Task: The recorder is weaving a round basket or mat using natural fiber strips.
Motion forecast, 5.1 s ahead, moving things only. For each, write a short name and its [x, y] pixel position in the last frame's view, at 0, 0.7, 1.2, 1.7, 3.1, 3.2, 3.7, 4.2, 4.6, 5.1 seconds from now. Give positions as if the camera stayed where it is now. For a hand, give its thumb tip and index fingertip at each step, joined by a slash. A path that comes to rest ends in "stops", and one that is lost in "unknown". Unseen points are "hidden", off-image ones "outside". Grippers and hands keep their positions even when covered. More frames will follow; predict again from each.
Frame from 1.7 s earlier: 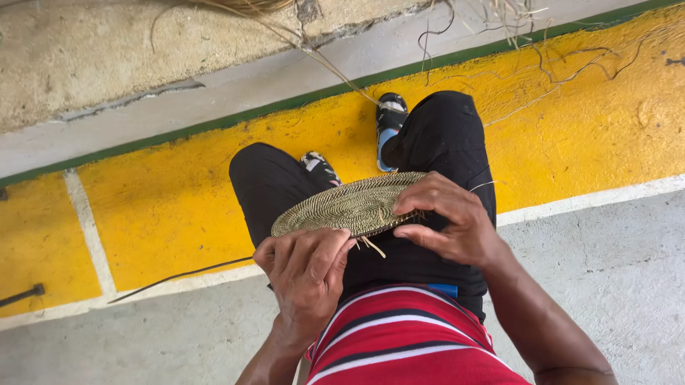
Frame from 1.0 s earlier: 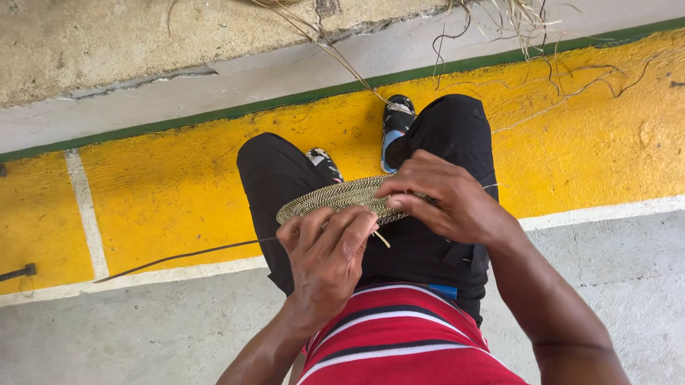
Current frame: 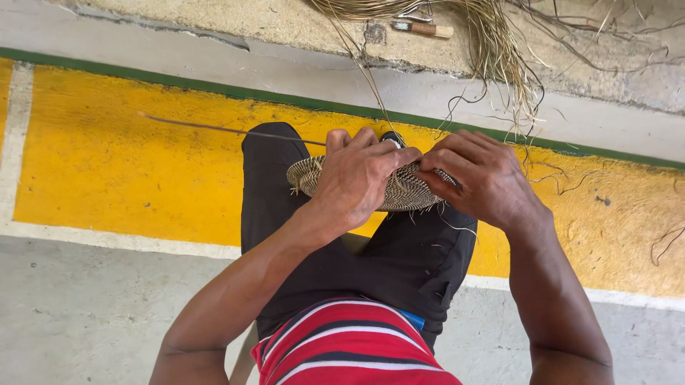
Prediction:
round woven basket: [366, 184] [378, 186] [390, 191] [391, 197] [387, 183] [388, 183] [386, 185] [398, 172] [411, 184] [403, 207]
blue-handled awl: [409, 318] [409, 318] [409, 318] [409, 318] [409, 318] [409, 318] [409, 318] [398, 313] [401, 309] [442, 227]
left hand: [395, 170]/[416, 154] [398, 172]/[430, 161] [405, 176]/[415, 164] [409, 175]/[414, 171] [405, 162]/[412, 134] [410, 158]/[415, 141] [431, 175]/[431, 137] [413, 110]/[414, 110] [433, 132]/[420, 133] [425, 195]/[421, 183]
right hand: [421, 179]/[428, 167] [430, 162]/[419, 144] [417, 162]/[420, 160] [425, 168]/[415, 170] [420, 163]/[421, 148] [423, 161]/[425, 146] [417, 165]/[421, 150] [408, 321]/[404, 310] [407, 321]/[408, 308] [436, 240]/[445, 214]

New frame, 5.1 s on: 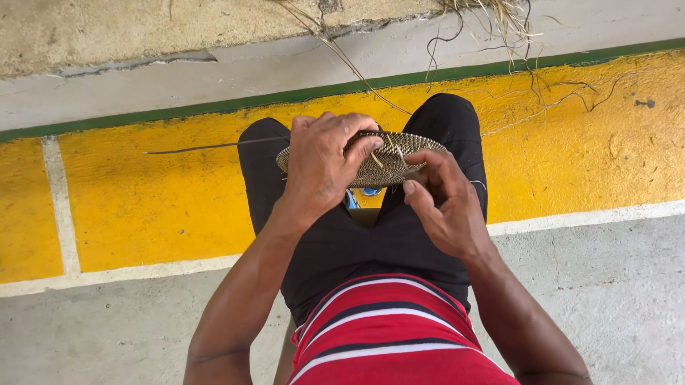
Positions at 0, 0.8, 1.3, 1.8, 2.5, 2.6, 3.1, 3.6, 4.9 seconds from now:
round woven basket: [364, 159] [360, 158] [353, 148] [346, 181] [348, 179] [352, 181] [350, 183] [351, 183] [338, 162]
blue-handled awl: [412, 171] [402, 170] [391, 189] [359, 99] [351, 109] [352, 108] [340, 100] [351, 102] [347, 89]
small wooden-handled knife: outside outside outside outside [455, 14] [469, 20] [430, 152] [448, 147] outside
left hand: [381, 141]/[375, 131] [384, 152]/[382, 140] [342, 131]/[335, 121] [322, 105]/[324, 111] [318, 115]/[318, 118] [317, 116]/[317, 120] [312, 111]/[310, 121] [314, 111]/[313, 117] [312, 101]/[316, 110]
right hand: [408, 185]/[412, 158] [398, 178]/[399, 157] [499, 134]/[484, 128] [391, 10]/[390, 12] unknown

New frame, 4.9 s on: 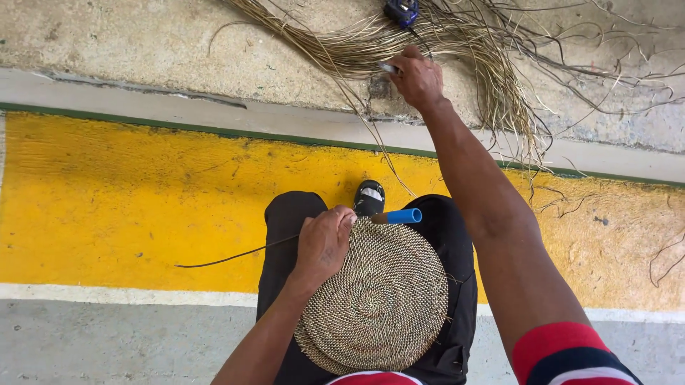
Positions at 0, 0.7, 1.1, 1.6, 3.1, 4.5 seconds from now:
round woven basket: [370, 296] [373, 288] [366, 290] [364, 280] [350, 278] [350, 278]
blue-handled awl: [395, 217] [403, 207] [402, 206] [387, 198] [377, 194] [377, 194]
small wooden-handled knife: [394, 68] [625, 74] [454, 254] [465, 381] [430, 332] [421, 332]
long pale fiber strip: hidden hidden hidden [392, 299] outside outside
left hand: [353, 215]/[352, 218] [356, 217]/[354, 217] [393, 245]/[389, 232] [345, 211]/[349, 216] [397, 344]/[395, 358] [394, 339]/[399, 358]
right hand: [387, 77]/[390, 68] [617, 34]/[606, 44] [451, 253]/[445, 246] [439, 378]/[438, 374] [424, 333]/[423, 312] [416, 332]/[413, 313]

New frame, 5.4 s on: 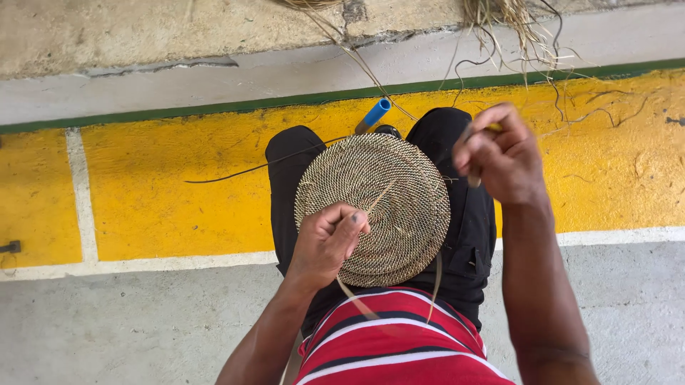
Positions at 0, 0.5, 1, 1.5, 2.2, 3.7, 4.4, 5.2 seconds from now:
round woven basket: [371, 210] [371, 210] [371, 210] [371, 210] [371, 210] [361, 179] [370, 151] [364, 158]
blue-handled awl: [372, 117] [372, 117] [372, 117] [372, 117] [372, 117] [457, 174] [434, 187] [393, 275]
small wooden-handled knife: [469, 155] [414, 198] [395, 180] [396, 192] outside outside stops
long pale fiber strip: [375, 318] [406, 305] [406, 307] [405, 299] [346, 293] [476, 112] [455, 129] [560, 90]
left hand: [361, 215]/[366, 232] [372, 216]/[375, 227] [366, 212]/[368, 216] [350, 208]/[351, 210] [333, 188]/[337, 201] [389, 129]/[390, 133] [403, 124]/[395, 124] [375, 121]/[369, 119]
right hand: [458, 157]/[459, 136] [400, 196]/[394, 193] [392, 190]/[389, 172] [401, 195]/[391, 179] outside [478, 163]/[473, 158] [445, 171]/[437, 167] [519, 157]/[540, 156]

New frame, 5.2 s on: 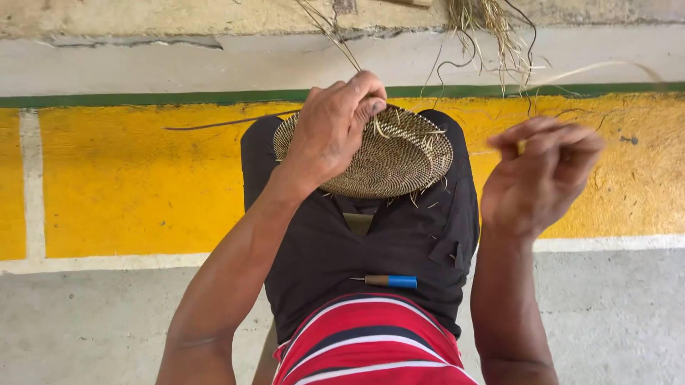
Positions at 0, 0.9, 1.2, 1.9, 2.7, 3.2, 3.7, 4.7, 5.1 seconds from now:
round woven basket: [364, 151] [361, 154] [363, 154] [359, 159] [361, 154] [358, 158] [356, 161] [357, 169] [355, 171]
long pale fiber strip: [567, 75] [459, 172] [456, 188] [457, 199] [503, 231] [458, 234] [452, 243] [439, 217] [441, 215]
left hand: [387, 101]/[380, 100] [386, 107]/[382, 103] [391, 112]/[385, 108] [404, 128]/[395, 117] [390, 126]/[405, 113] [379, 133]/[401, 110] [378, 137]/[403, 112] [390, 152]/[393, 130] [389, 154]/[385, 140]
right hand: [527, 139]/[545, 140] [411, 139]/[423, 133] [408, 134]/[415, 126] [426, 124]/[416, 127] outside [410, 145]/[420, 140] [400, 144]/[410, 137] [419, 135]/[417, 125] [398, 146]/[393, 139]

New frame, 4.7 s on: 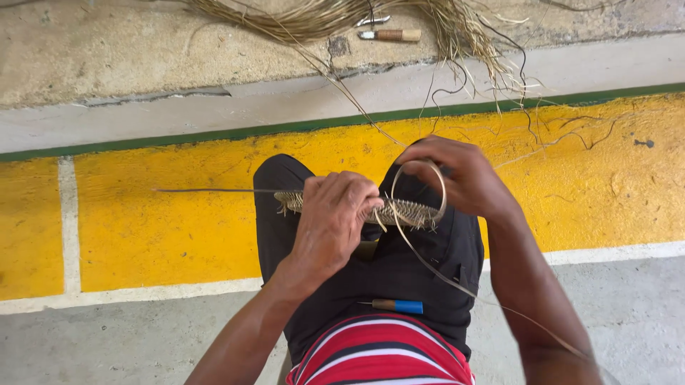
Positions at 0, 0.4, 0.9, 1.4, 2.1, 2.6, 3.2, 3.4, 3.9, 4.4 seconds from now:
long pale fiber strip: [430, 267] [433, 265] [423, 146] [467, 150] [446, 267] [482, 288] [409, 317] [416, 261] [407, 271] [385, 157]
left hand: [379, 205]/[378, 187] [378, 207]/[373, 196] [382, 201]/[383, 193] [380, 198]/[384, 190] [382, 198]/[392, 188] [379, 193]/[393, 180] [374, 211]/[396, 195] [366, 209]/[393, 191] [374, 208]/[395, 188] [378, 207]/[398, 193]
right hand: [408, 185]/[404, 176] [388, 195]/[383, 189] [407, 95]/[408, 105] [431, 57]/[413, 74] [394, 119]/[397, 123] [433, 110]/[428, 122] [387, 191]/[381, 191] [385, 195]/[382, 191] [391, 154]/[378, 163] [404, 21]/[385, 68]

